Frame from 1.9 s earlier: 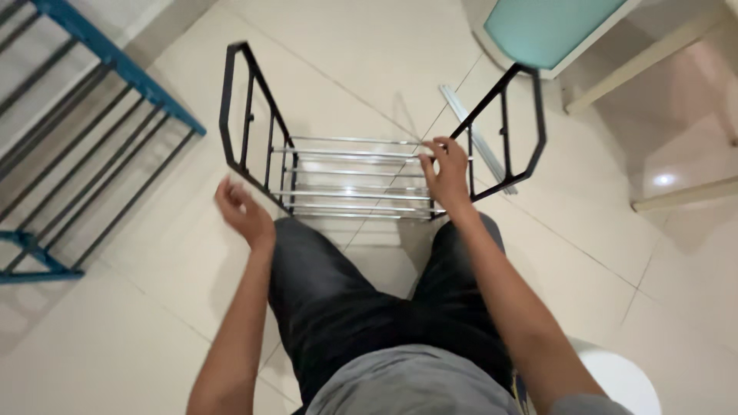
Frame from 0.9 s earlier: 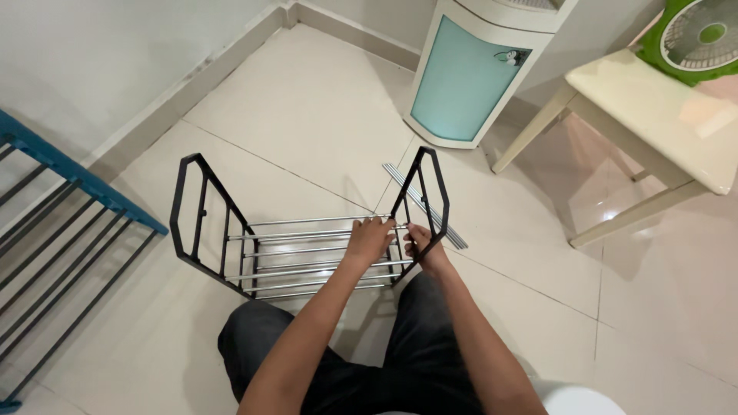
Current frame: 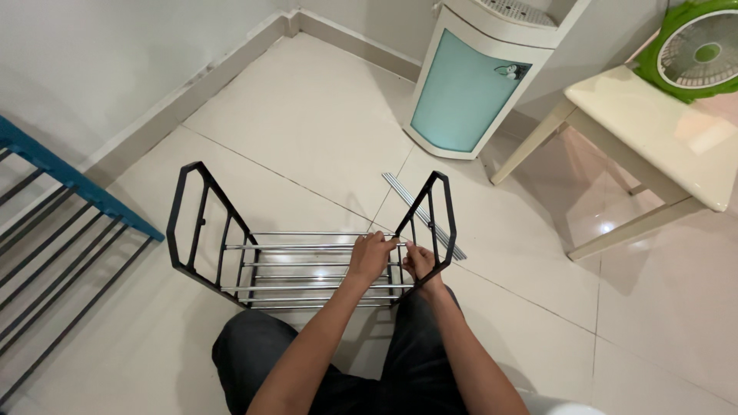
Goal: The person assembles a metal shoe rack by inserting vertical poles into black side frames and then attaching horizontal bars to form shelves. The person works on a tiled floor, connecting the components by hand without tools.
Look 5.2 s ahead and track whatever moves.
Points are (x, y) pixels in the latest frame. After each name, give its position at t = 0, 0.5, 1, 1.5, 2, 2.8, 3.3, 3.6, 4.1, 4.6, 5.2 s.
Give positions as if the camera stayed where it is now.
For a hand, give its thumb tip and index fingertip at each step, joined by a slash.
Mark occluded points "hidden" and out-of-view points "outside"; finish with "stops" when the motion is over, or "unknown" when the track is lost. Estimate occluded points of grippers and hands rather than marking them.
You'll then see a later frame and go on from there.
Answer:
black shoe rack with metal rods: (318, 263) (318, 262) (317, 263) (315, 263) (315, 263) (314, 267) (313, 268) (315, 269) (318, 278) (321, 273) (324, 268)
left hand: (386, 248)/(398, 242) (385, 248)/(396, 245) (388, 250)/(397, 249) (385, 250)/(395, 246) (387, 249)/(394, 246) (388, 249)/(395, 247) (389, 251)/(395, 248) (337, 257)/(338, 250) (187, 292)/(198, 288) (230, 254)/(228, 259) (235, 251)/(237, 268)

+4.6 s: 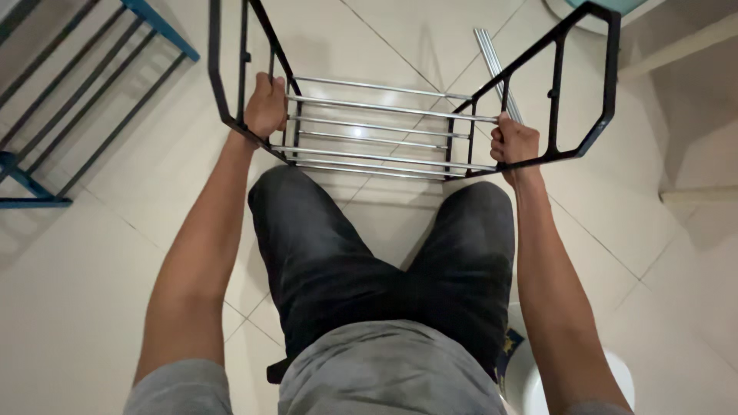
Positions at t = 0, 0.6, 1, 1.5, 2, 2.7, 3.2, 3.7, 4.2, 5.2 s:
black shoe rack with metal rods: (383, 127) (388, 122) (383, 124) (378, 117) (386, 86) (379, 69) (375, 66) (368, 61) (366, 65) (366, 70)
left hand: (282, 81)/(279, 88) (288, 78)/(289, 99) (289, 84)/(289, 96) (246, 98)/(258, 109) (299, 142)/(287, 128) (334, 26)/(339, 26) outside (336, 8)/(325, 5) (335, 5)/(323, 7) (331, 19)/outside
right hand: (501, 115)/(495, 131) (493, 108)/(492, 120) (494, 108)/(494, 120) (508, 103)/(492, 116) (517, 59)/(499, 63) (450, 7)/outside outside/(433, 2) outside outside/(350, 24) outside

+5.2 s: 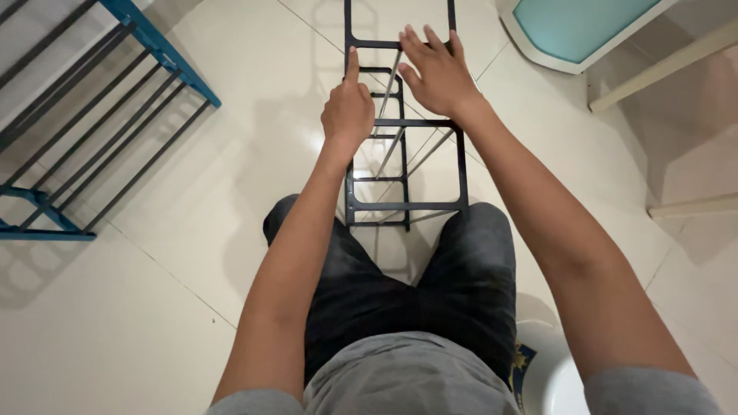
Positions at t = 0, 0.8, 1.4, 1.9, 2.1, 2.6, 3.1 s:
black shoe rack with metal rods: (393, 129) (403, 132) stops
left hand: (360, 86)/(351, 47) (381, 98)/(362, 63) (407, 151)/(398, 139) (411, 153)/(403, 116) (413, 155)/(404, 111) (406, 166)/(406, 114) (369, 135)/(354, 114)
right hand: (403, 68)/(405, 34) (425, 71)/(442, 40) (445, 135)/(443, 119) (430, 154)/(439, 120) (422, 159)/(438, 112) (415, 167)/(429, 116) (467, 137)/(477, 118)

